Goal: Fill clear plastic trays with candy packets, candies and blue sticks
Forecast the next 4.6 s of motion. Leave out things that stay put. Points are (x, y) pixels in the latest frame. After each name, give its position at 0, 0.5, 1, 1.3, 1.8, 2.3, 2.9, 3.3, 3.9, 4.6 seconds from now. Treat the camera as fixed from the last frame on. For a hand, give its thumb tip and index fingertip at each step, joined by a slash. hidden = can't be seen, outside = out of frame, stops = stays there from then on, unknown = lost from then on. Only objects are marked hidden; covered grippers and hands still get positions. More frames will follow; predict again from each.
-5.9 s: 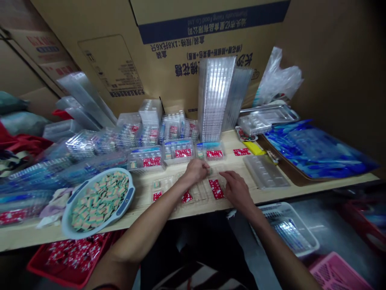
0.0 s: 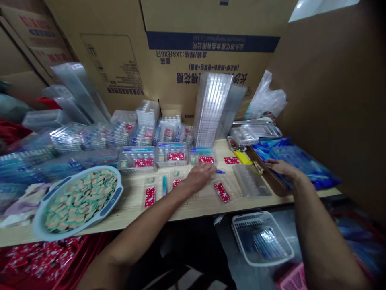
clear plastic tray with red packet: (155, 192) (155, 192) (155, 192) (155, 192) (155, 192) (155, 192) (151, 188) (151, 191) (151, 191) (147, 199)
clear plastic tray with red packet: (226, 188) (226, 188) (226, 188) (226, 188) (224, 187) (203, 187) (203, 187) (203, 185) (197, 186) (201, 187)
blue stick: (165, 185) (165, 185) (165, 185) (165, 185) (165, 185) (165, 185) (165, 185) (165, 185) (165, 185) (159, 195)
blue stick: (219, 172) (188, 176) (192, 171) (186, 172) (186, 180) stops
blue stick: hidden hidden hidden (268, 155) (228, 175) (210, 177) (212, 183) (212, 182) (208, 176) (213, 179)
left hand: (208, 172)/(214, 169) (193, 181)/(190, 170) (202, 195)/(196, 178) (200, 195)/(194, 177) (223, 218)/(226, 198) (194, 210)/(206, 199) (159, 204)/(160, 192) (193, 208)/(198, 197) (170, 212)/(178, 195) (155, 216)/(152, 199)
right hand: (264, 164)/(263, 165) (277, 159)/(278, 161) (261, 157)/(261, 160) (268, 155)/(270, 156) (234, 184)/(231, 179) (214, 199)/(210, 185) (224, 199)/(215, 192) (218, 185)/(213, 179) (197, 196)/(202, 181) (202, 194)/(207, 178)

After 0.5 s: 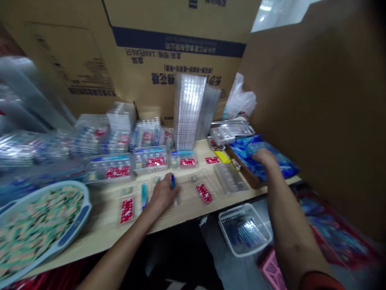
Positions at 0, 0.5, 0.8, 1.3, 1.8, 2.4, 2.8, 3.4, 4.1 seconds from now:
clear plastic tray with red packet: (133, 205) (133, 205) (133, 205) (133, 205) (133, 205) (131, 200) (131, 204) (131, 204) (127, 213)
clear plastic tray with red packet: (169, 193) (169, 193) (169, 193) (169, 193) (169, 193) (169, 193) (159, 193) (157, 196) (160, 197)
clear plastic tray with red packet: (207, 188) (207, 188) (207, 188) (208, 190) (186, 193) (187, 192) (187, 190) (180, 192) (185, 193)
blue stick: (144, 196) (144, 196) (144, 196) (144, 196) (144, 196) (144, 196) (144, 196) (144, 196) (140, 207)
blue stick: hidden hidden (247, 153) (212, 176) (195, 180) (197, 187) (197, 185) (192, 180) (197, 183)
left hand: (177, 187)/(174, 175) (187, 200)/(180, 183) (186, 200)/(178, 183) (209, 221)/(211, 200) (179, 218)/(191, 204) (141, 217)/(142, 203) (178, 216)/(183, 203) (153, 224)/(161, 205) (136, 231)/(133, 213)
right hand: (254, 156)/(256, 158) (241, 156)/(241, 158) (247, 153)/(248, 154) (218, 185)/(215, 180) (199, 203)/(195, 188) (209, 202)/(200, 195) (202, 187)/(198, 182) (182, 201)/(186, 185) (187, 199)/(191, 181)

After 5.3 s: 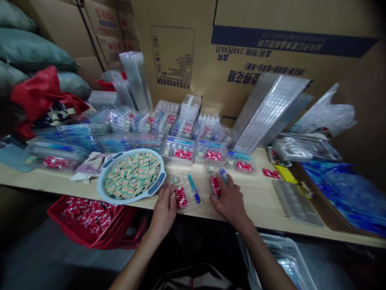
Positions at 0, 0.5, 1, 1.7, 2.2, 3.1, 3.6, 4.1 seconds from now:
clear plastic tray with red packet: (183, 198) (204, 196) (229, 193) (229, 193) (230, 198) (249, 196) (265, 165) (259, 163)
clear plastic tray with red packet: (186, 192) (185, 196) (229, 190) (229, 190) (230, 196) (249, 193) (265, 163) (259, 160)
clear plastic tray with red packet: (218, 182) (189, 191) (229, 188) (229, 188) (230, 193) (249, 190) (265, 159) (260, 157)
small green and beige candy: (210, 170) hidden hidden (203, 194) (203, 198) (217, 196) hidden hidden
blue stick: (223, 175) (194, 176) (214, 178) (214, 178) (215, 182) (228, 178) (251, 149) (249, 150)
left hand: (175, 194)/(176, 185) (175, 180)/(174, 174) (192, 183)/(185, 173) (205, 173)/(205, 165) (198, 173)/(197, 172) (217, 183)/(209, 176) (241, 155)/(237, 147) (239, 168)/(245, 151)
right hand: (213, 195)/(217, 174) (187, 212)/(185, 184) (226, 174)/(226, 161) (241, 188)/(236, 177) (235, 189)/(233, 177) (244, 193)/(243, 179) (262, 161)/(258, 151) (255, 158)/(251, 155)

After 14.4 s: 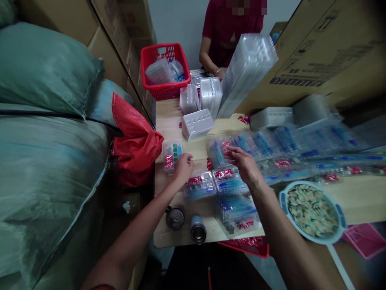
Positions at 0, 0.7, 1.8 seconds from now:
left hand: (189, 162)/(190, 157) (209, 154)/(206, 153) (186, 185)/(181, 186)
right hand: (227, 153)/(225, 149) (272, 193)/(266, 188) (274, 247)/(270, 254)

